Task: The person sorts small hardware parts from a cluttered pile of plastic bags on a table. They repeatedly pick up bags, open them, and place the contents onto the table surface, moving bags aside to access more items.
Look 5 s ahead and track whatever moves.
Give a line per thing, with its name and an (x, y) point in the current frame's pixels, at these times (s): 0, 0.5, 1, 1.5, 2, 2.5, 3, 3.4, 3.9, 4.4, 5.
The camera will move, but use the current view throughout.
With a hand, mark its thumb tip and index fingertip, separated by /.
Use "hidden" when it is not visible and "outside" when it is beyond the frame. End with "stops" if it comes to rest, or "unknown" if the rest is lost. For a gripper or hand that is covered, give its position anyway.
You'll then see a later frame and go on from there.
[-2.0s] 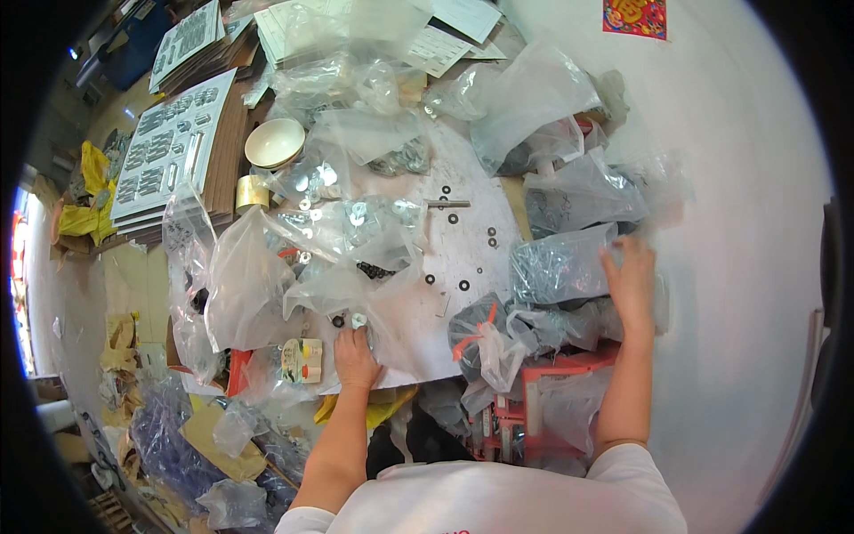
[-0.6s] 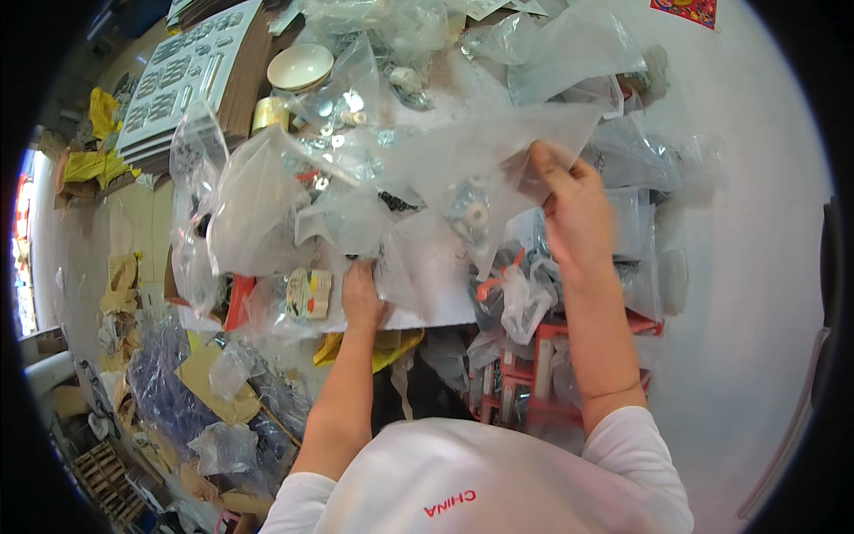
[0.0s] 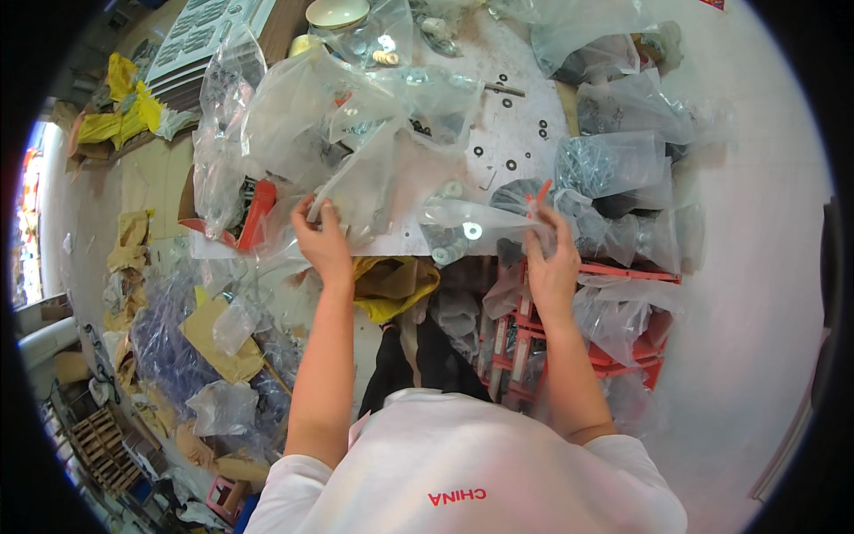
clear bag of large silver washers: (467, 227) (462, 227) (467, 230) (451, 221) (463, 222) (454, 218) (450, 226) (449, 229) (455, 248) stops
small zip bag of silver washers: (358, 190) (359, 205) (368, 194) (373, 189) (351, 197) (364, 202) (361, 200) (366, 204) (348, 219) stops
large silver washer: hidden hidden hidden hidden hidden hidden hidden hidden (383, 288) (406, 394) (392, 407)
large silver washer: hidden hidden hidden hidden hidden hidden hidden hidden (432, 297) (416, 394) (397, 409)
left hand: (327, 204)/(317, 199) (321, 190)/(313, 182) (343, 208)/(341, 203) (365, 229)/(363, 207) (313, 206)/(317, 196) (370, 192)/(371, 179) (379, 197)/(372, 189) (361, 195)/(357, 189) (364, 294)/(362, 284) (394, 407)/(391, 392) (382, 437)/(381, 403)
right hand: (531, 236)/(535, 216) (500, 254)/(497, 242) (474, 296)/(471, 285) (386, 220)/(398, 213) (480, 215)/(478, 202) (434, 215)/(437, 212) (437, 216)/(439, 216) (433, 211)/(437, 207) (449, 300)/(455, 286) (423, 393)/(432, 388) (401, 416)/(404, 396)

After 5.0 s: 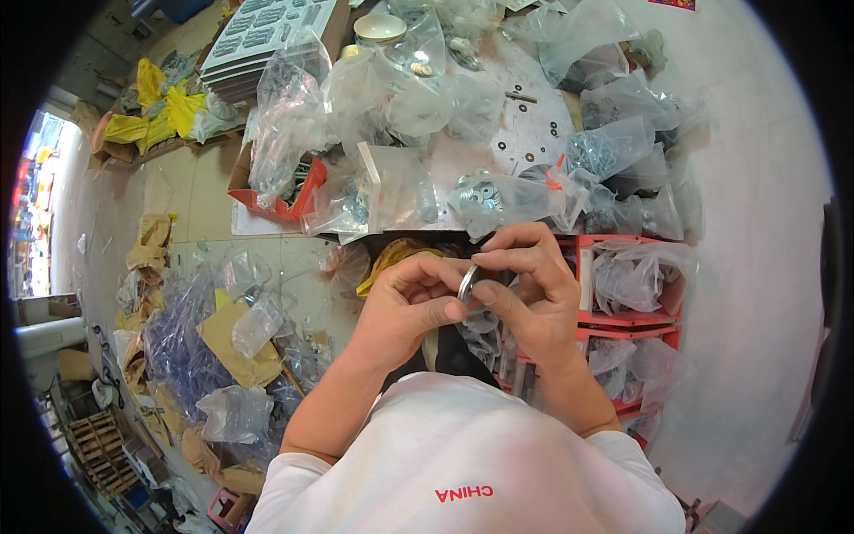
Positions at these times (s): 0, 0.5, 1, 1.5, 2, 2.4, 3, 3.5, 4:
clear bag of large silver washers: (491, 202) (491, 202) (491, 202) (491, 202) (491, 202) (491, 202) (491, 202) (487, 195) (528, 143)
small zip bag of silver washers: (399, 187) (399, 187) (412, 166) (453, 201) (434, 233) (361, 300) (230, 316) hidden hidden
large silver washer: (466, 280) (380, 229) hidden hidden hidden hidden hidden hidden hidden
large silver washer: (471, 282) (525, 208) hidden hidden hidden hidden hidden hidden hidden
left hand: (457, 311)/(454, 283) (373, 225)/(377, 220) (402, 176)/(393, 175) (447, 259)/(416, 222) (368, 227)/(383, 199) (312, 268)/(309, 242) (183, 338)/(182, 330) (316, 278)/(309, 267) (405, 240)/(408, 235)
right hand: (472, 297)/(480, 259) (515, 231)/(526, 205) (420, 212)/(413, 194) (420, 218)/(421, 149) (426, 212)/(416, 193) (349, 269)/(328, 255) (405, 331)/(397, 332) (479, 215)/(487, 187) (556, 119)/(558, 114)

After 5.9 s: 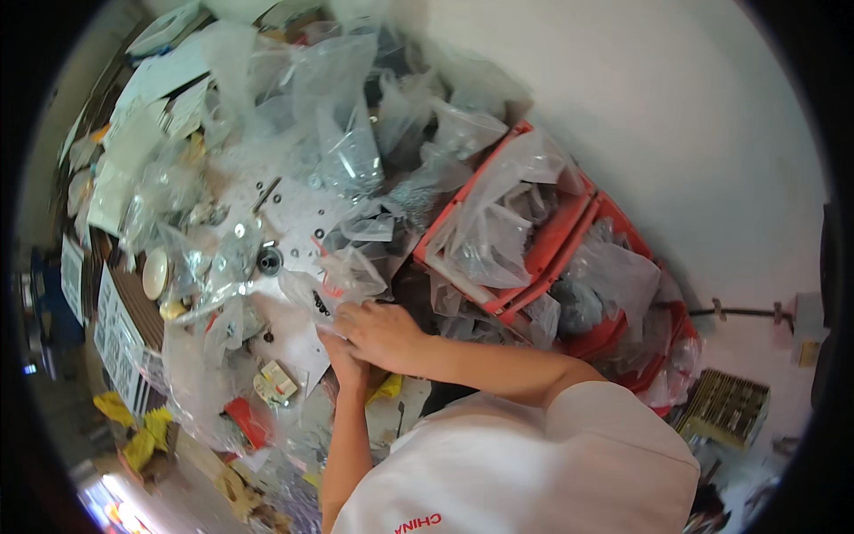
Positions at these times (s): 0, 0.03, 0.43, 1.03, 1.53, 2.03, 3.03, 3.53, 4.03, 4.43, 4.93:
small clear bag of black parts: (315, 299) (313, 298) (305, 290) (324, 285) (318, 290) (321, 293) (321, 293) (321, 293) (321, 293) (325, 285) (342, 282)
zip bag of black washers: (367, 230) (367, 230) (367, 230) (367, 230) (367, 230) (367, 230) (371, 223) (395, 201) (406, 205) stops
bag of dark parts with red tie: (350, 271) (350, 271) (350, 271) (350, 271) (350, 271) (350, 271) (350, 271) (350, 271) (350, 271) (347, 259) (353, 247)
left hand: (363, 332)/(334, 317) (361, 328)/(337, 313) (351, 314)/(329, 302) (367, 317)/(331, 299) (359, 351)/(322, 335) (349, 351)/(325, 337) (361, 346)/(337, 329) (359, 347)/(334, 332) (366, 336)/(333, 323) (374, 307)/(318, 295) (375, 293)/(354, 270)
right hand: (355, 342)/(348, 327) (353, 344)/(344, 328) (354, 325)/(349, 314) (354, 321)/(352, 310) (331, 308)/(329, 285) (465, 167)/(470, 160) (388, 228)/(384, 203) (404, 189)/(405, 179) (412, 205)/(418, 182) (353, 272)/(354, 249) (367, 255)/(367, 228)

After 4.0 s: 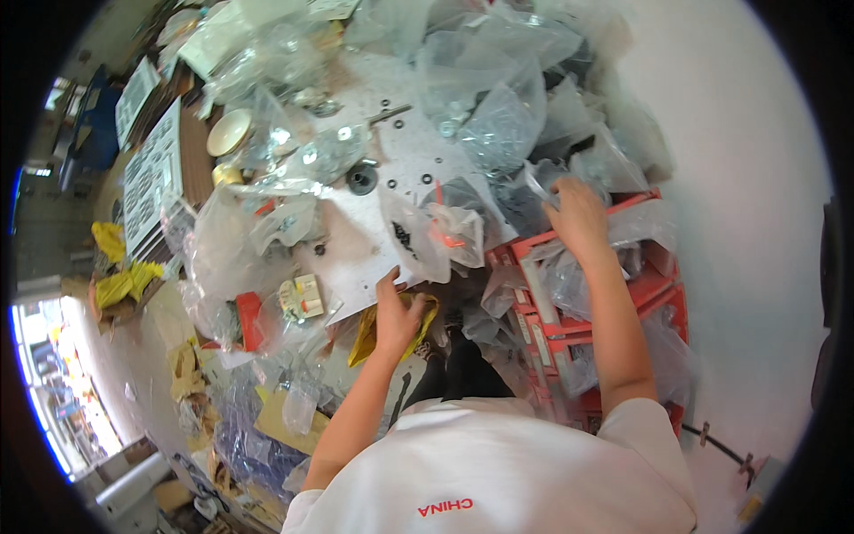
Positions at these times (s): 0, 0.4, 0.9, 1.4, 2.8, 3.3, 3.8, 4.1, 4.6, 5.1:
small clear bag of black parts: (410, 238) (417, 230) (431, 236) (388, 245) (377, 243) (384, 252) (403, 228) stops
large clear bag with handwritten numbers: (514, 51) (514, 51) (514, 51) (514, 51) (487, 74) outside (302, 94) (273, 266) (337, 324) (333, 299)
bag of dark parts with red tie: (454, 224) (455, 218) (469, 210) (476, 210) (460, 222) stops
left hand: (422, 297)/(396, 269) (445, 275)/(398, 235) (455, 263)/(447, 230) (416, 281)/(409, 252) (434, 238)/(417, 217) (412, 235)/(402, 222) (200, 208)/(210, 186) (218, 209)/(217, 169) (311, 336)/(303, 324) (280, 304)/(280, 294)
right hand: (539, 204)/(552, 187) (455, 233)/(467, 213) (482, 226)/(492, 202) (476, 254)/(482, 221) (486, 97)/(466, 82) outside unknown

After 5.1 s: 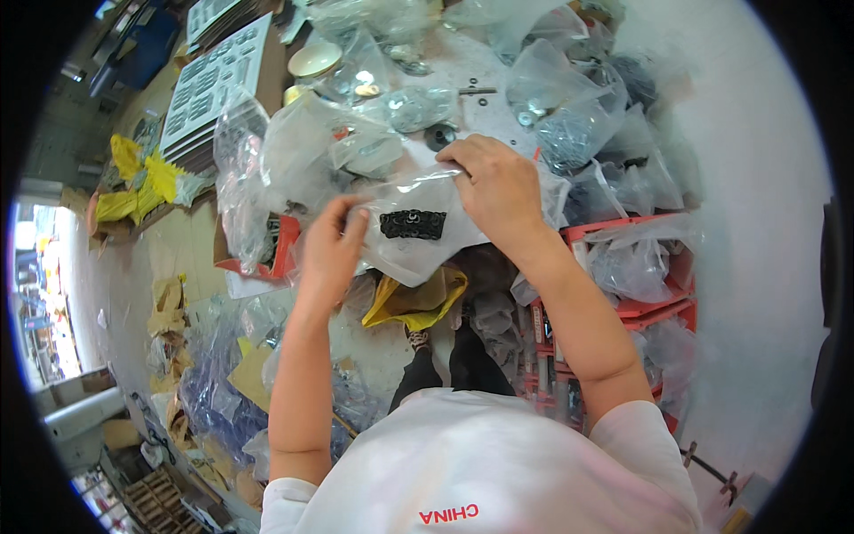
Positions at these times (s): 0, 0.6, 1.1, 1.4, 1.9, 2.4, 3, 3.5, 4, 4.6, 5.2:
large clear bag with handwritten numbers: (414, 224) (403, 197) (403, 191) (371, 215) stops
zip bag of black washers: (590, 195) (582, 194) (614, 151) (623, 175) (509, 213) (437, 187) (442, 190) (413, 185) (412, 186) (410, 201) (408, 190)
left hand: (360, 214)/(358, 206) (334, 174)/(339, 154) (356, 181)/(345, 149) (586, 255)/(533, 132) (522, 266)/(481, 215) (365, 239)/(421, 184) (385, 189)/(419, 156) (379, 187)/(417, 161) (386, 254)/(392, 238) (393, 267)/(398, 252) (392, 285)/(398, 271)
right hand: (451, 176)/(447, 164) (599, 196)/(605, 192) (669, 167)/(661, 155) (718, 155)/(717, 144) (516, 204)/(498, 145) (415, 133)/(396, 112) (394, 181)/(411, 176) (413, 175)/(421, 158) (408, 134)/(437, 141) (413, 168)/(445, 163) (402, 128)/(433, 134)

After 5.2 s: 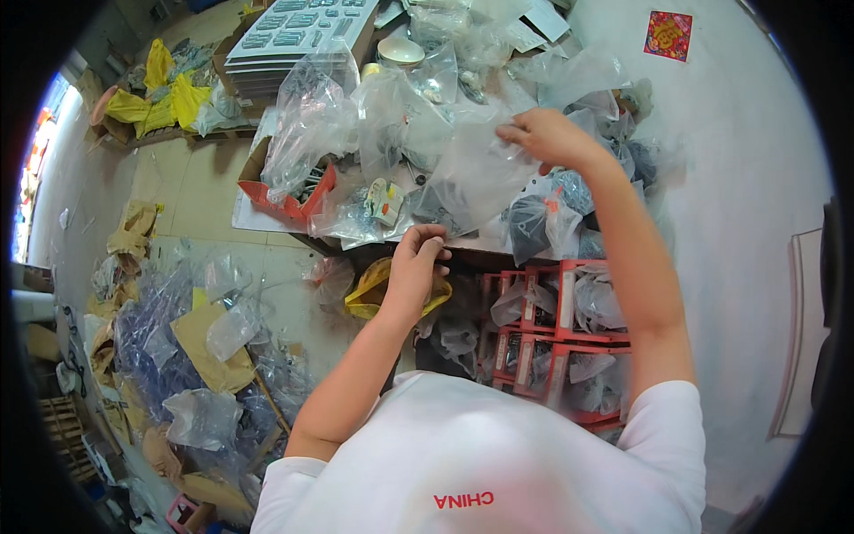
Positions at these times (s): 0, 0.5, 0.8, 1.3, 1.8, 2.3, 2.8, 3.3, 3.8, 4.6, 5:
clear bag of large silver washers: (575, 142) (575, 142) (575, 142) (575, 142) (592, 160) (607, 178) (569, 144) stops
large clear bag with handwritten numbers: (435, 203) (435, 203) (435, 203) (491, 163) (698, 165) (708, 194) (656, 172) (634, 138) (628, 153) stops
zip bag of black washers: (480, 171) (356, 197) (125, 335) hidden hidden hidden hidden hidden hidden hidden hidden
clear bag of silver screws: hidden (595, 184) (595, 184) (595, 184) (599, 190) (603, 196) (576, 180) (576, 180) (590, 180) (604, 206) (608, 230)
left hand: (439, 242)/(444, 234) (307, 227)/(302, 209) (152, 329)/(158, 330) (447, 112)/(436, 110) (687, 74)/(683, 68) (622, 181)/(626, 168) (550, 171)/(547, 172) (559, 181)/(558, 177) (587, 201)/(589, 197) (507, 159)/(506, 155) (428, 216)/(414, 208)
right hand: (503, 123)/(513, 139) (459, 177)/(462, 177) (501, 201)/(508, 182) (527, 171)/(529, 166) (730, 196)/(734, 192) (751, 188)/(750, 188) (686, 161)/(686, 162) (659, 136)/(661, 137) (649, 167)/(650, 170) (630, 220)/(634, 222) (626, 243)/(628, 239)

